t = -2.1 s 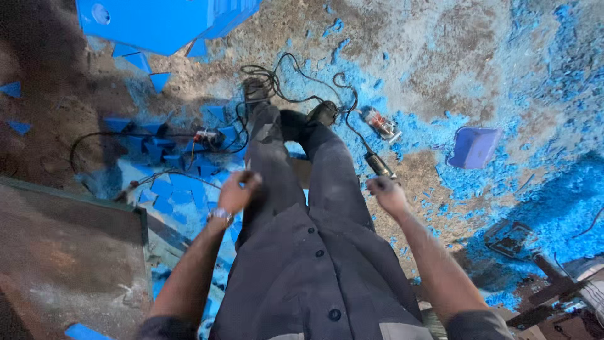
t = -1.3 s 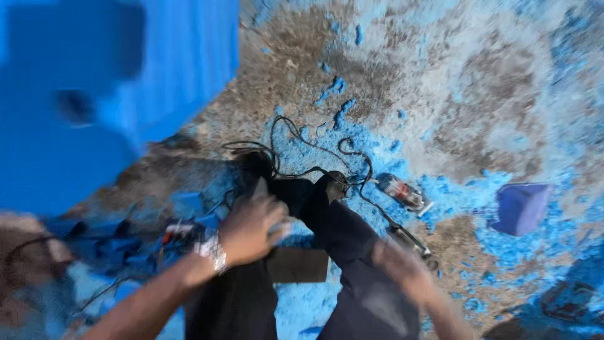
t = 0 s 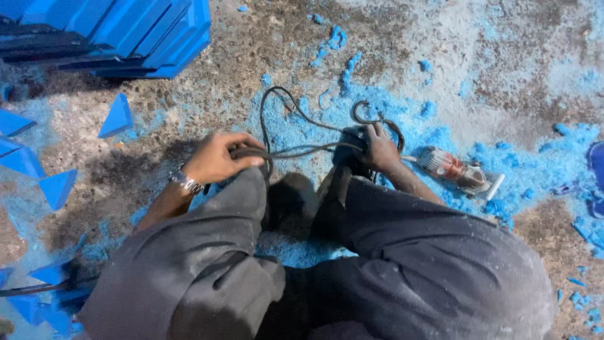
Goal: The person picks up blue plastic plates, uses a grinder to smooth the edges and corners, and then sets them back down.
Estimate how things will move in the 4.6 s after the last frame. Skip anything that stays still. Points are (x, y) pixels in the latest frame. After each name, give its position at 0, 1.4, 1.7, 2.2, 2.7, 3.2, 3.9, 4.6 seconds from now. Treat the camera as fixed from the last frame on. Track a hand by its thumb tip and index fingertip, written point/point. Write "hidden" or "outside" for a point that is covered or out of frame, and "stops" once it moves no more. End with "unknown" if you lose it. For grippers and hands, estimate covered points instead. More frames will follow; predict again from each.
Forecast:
black power cord: (302, 149) (297, 137) (290, 177) (300, 180) (328, 151) (202, 137) (250, 178) (237, 173)
left hand: (260, 161)/(260, 147) (227, 141)/(214, 129) (210, 165)/(201, 154) (209, 153)/(204, 140) (194, 101)/(188, 84) (189, 139)/(194, 122) (238, 177)/(236, 173) (237, 180)/(234, 150)
right hand: (356, 151)/(360, 130) (393, 161)/(400, 164) (407, 180)/(413, 180) (425, 186)/(431, 180) (432, 206)/(438, 192) (389, 247)/(381, 232) (396, 247)/(396, 234) (412, 167)/(420, 158)

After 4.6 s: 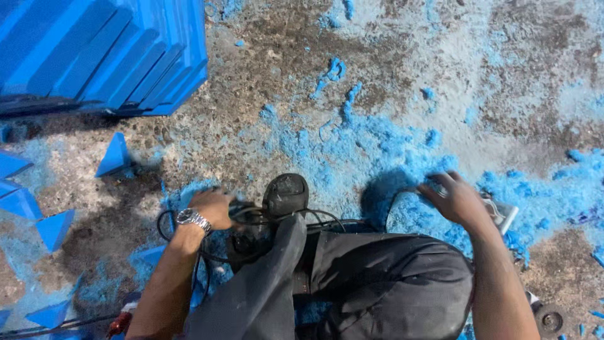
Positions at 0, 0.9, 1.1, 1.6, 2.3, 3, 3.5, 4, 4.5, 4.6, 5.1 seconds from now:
blue plastic plate with four holes: hidden hidden hidden hidden outside outside (223, 144) (341, 140) (363, 85) (348, 94) (320, 117)
left hand: (241, 227)/(236, 195) (280, 170)/(272, 158) (282, 167)/(274, 154) (284, 175)/(278, 163) outside outside (91, 135)/(111, 89) (298, 114)/(304, 115) (315, 89)/(304, 81) (297, 110)/(294, 102) (303, 180)/(299, 175)
right hand: (421, 190)/(429, 177) (535, 164)/(544, 144) (479, 145)/(492, 125) (460, 108)/(465, 103) (318, 108)/(324, 80) (122, 99)/(119, 59) (416, 181)/(389, 143) (407, 208)/(396, 196) (395, 171)/(388, 160) (392, 171)/(386, 156) (386, 121)/(389, 122)

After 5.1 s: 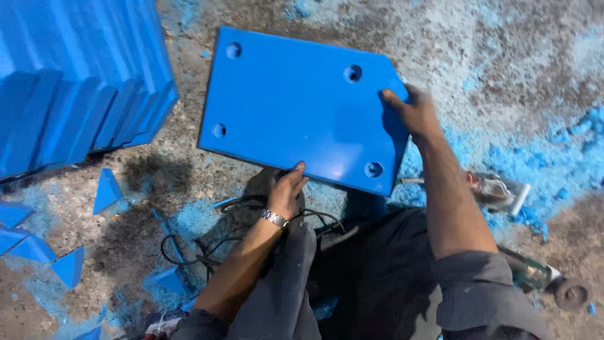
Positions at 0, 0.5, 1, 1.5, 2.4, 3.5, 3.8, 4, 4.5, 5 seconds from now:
blue plastic plate with four holes: (300, 109) (306, 102) (285, 101) stops
silver and red trim router: (486, 189) (486, 189) (483, 174) (449, 150) (411, 158) (504, 161) (449, 164) (423, 160) (415, 153) (409, 150)
left hand: (299, 170)/(296, 164) (328, 175)/(325, 162) (358, 188)/(361, 167) (378, 179)/(377, 152) (419, 195)/(436, 166) (468, 251)/(480, 226) (404, 307)/(417, 296) (367, 231)/(367, 217) (328, 134)/(333, 65) (328, 135)/(336, 64)
right hand: (384, 96)/(390, 94) (446, 148)/(457, 132) (464, 179)/(479, 158) (418, 154)/(446, 136) (401, 165)/(409, 147) (473, 164)/(510, 148) (420, 173)/(444, 153) (397, 173)/(422, 147) (393, 167)/(418, 139) (389, 166)/(413, 137)

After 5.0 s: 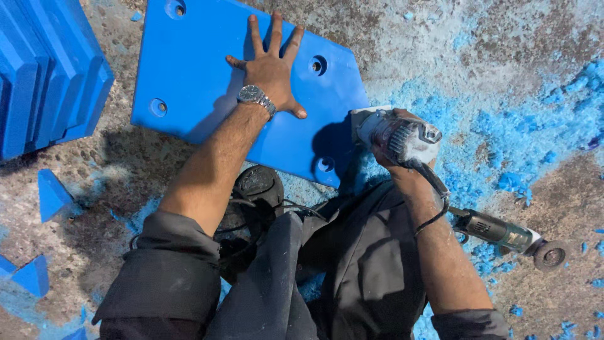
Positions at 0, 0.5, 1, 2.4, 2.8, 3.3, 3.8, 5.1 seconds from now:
silver and red trim router: (396, 135) (399, 126) (403, 122) (402, 110) (402, 105) (401, 99) (401, 92) (395, 69)
right hand: (374, 150)/(399, 115) (375, 145)/(398, 112) (379, 141)/(400, 105) (377, 131)/(401, 94) (379, 128)/(401, 94) (383, 126)/(391, 113) (379, 117)/(386, 106) (371, 92)/(394, 54)

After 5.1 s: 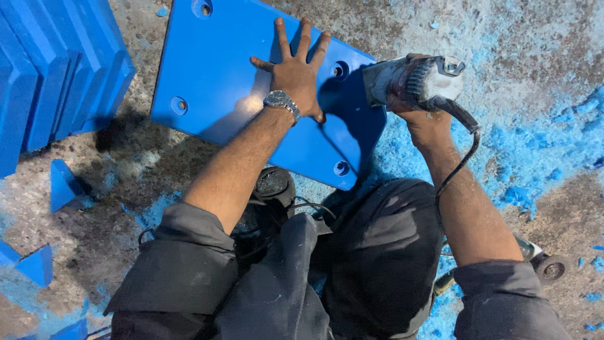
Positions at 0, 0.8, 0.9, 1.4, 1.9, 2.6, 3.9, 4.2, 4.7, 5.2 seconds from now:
silver and red trim router: (413, 82) (410, 69) (408, 67) (407, 59) (406, 49) (401, 38) (411, 148) (420, 139) (418, 95) (409, 42)
right hand: (389, 103)/(413, 68) (385, 88)/(406, 53) (383, 89)/(405, 53) (384, 81)/(400, 51) (384, 74)/(393, 59) (382, 66)/(389, 52) (384, 155)/(400, 142) (394, 147)/(420, 123) (395, 116)/(410, 101) (389, 71)/(396, 54)

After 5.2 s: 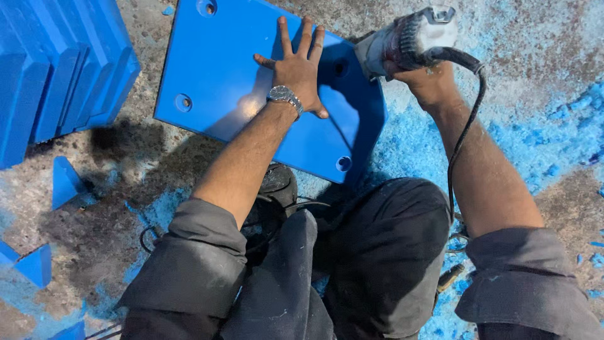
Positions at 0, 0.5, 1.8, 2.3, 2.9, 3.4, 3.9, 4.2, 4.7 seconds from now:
blue plastic plate with four holes: (270, 88) (270, 88) (270, 88) (270, 88) (270, 88) (270, 88) (270, 88) (261, 106) (270, 97)
silver and red trim router: (406, 43) (384, 33) (509, 240) (510, 307) (506, 297) (490, 285) (488, 292) stops
small dark-handled hand tool: (449, 278) (449, 278) (449, 278) (449, 278) (449, 278) (449, 278) (438, 295) (445, 311) hidden
left hand: (324, 119)/(323, 28) (325, 121)/(319, 36) (430, 228)/(422, 213) (379, 213)/(373, 201) (385, 222)/(376, 210) (361, 215)/(350, 202) (337, 213)/(331, 198) (335, 206)/(342, 188) (334, 180)/(336, 141)
right hand: (387, 71)/(393, 55) (381, 69)/(382, 50) (496, 249)/(520, 230) (488, 314)/(511, 295) (494, 296)/(512, 286) (478, 293)/(498, 285) (449, 299)/(465, 297) (440, 308)/(447, 313) (436, 219)/(438, 204)

